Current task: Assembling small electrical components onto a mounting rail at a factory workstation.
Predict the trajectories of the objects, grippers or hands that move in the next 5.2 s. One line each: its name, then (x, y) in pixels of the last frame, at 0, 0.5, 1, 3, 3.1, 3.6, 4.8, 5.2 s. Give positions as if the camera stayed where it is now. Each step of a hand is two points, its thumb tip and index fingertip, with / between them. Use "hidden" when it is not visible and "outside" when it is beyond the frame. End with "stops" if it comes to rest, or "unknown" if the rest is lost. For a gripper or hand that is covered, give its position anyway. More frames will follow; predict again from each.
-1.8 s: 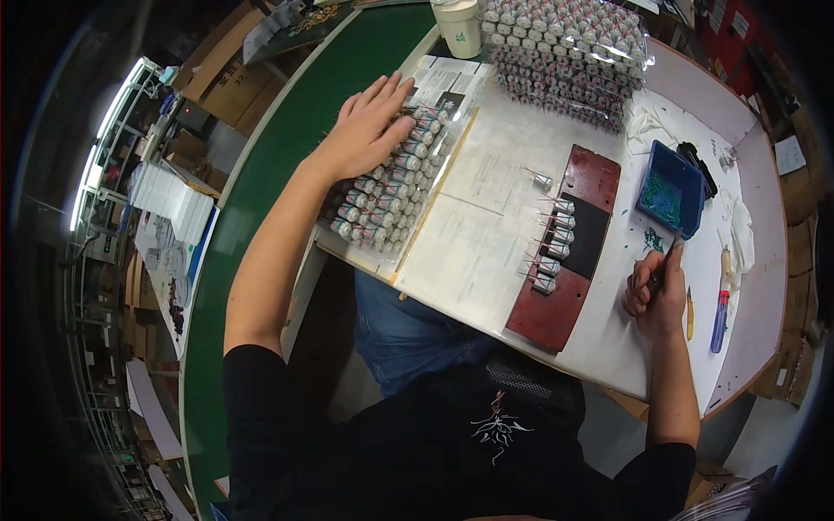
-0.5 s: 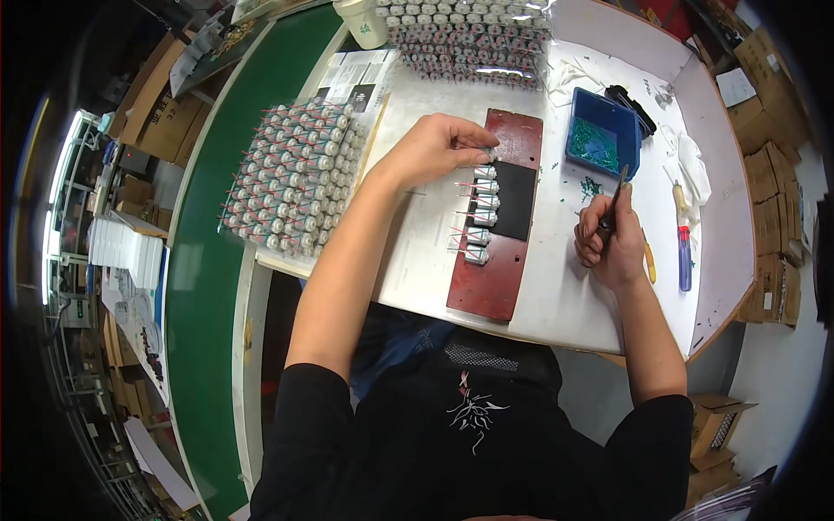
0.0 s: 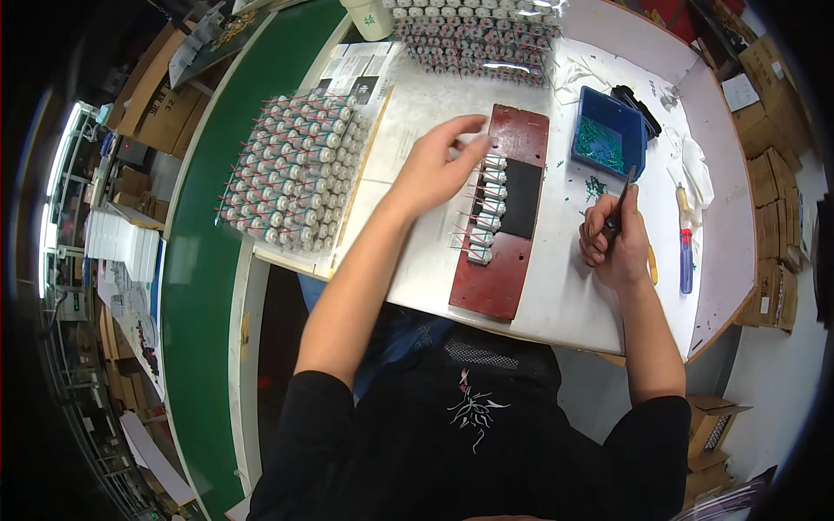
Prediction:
small silver motor with wires: (495, 162) (495, 162) (495, 162) (495, 162) (495, 162) (495, 162) (316, 189) hidden
left hand: (489, 150)/(488, 142) (488, 159)/(470, 172) (496, 152)/(478, 171) (320, 239)/(304, 181) (322, 236)/(303, 176) (335, 244)/(314, 181) (306, 195)/(320, 171) (308, 230)/(305, 188)

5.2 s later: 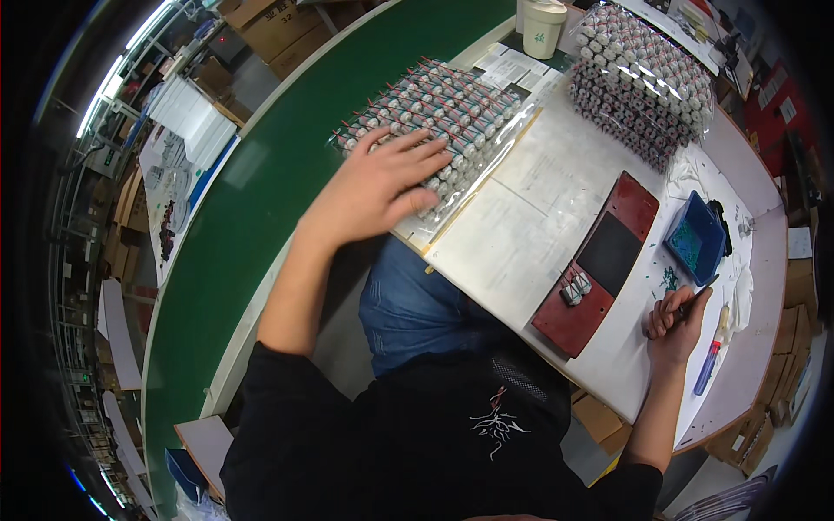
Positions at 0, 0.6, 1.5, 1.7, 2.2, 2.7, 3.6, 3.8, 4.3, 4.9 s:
metal tweezers: hidden hidden (625, 297) (633, 292) (618, 293) (621, 275) (613, 269) (584, 275) (621, 303) hidden
small silver motor with wires: (581, 284) (581, 284) (622, 314) (629, 314) (604, 300) (611, 291) (600, 277) hidden hidden hidden
small silver motor with wires: (571, 294) (571, 294) (571, 294) (565, 289) (549, 276) (572, 288) (583, 288) (585, 291) (598, 308) hidden
left hand: (431, 197)/(447, 158) (478, 271)/(484, 229) (526, 275)/(538, 260) (538, 281)/(556, 256) (550, 288)/(577, 241) (561, 296)/(595, 267) (571, 287)/(592, 254) (562, 279)/(579, 247) (554, 280)/(570, 253) (502, 344)/(533, 322)

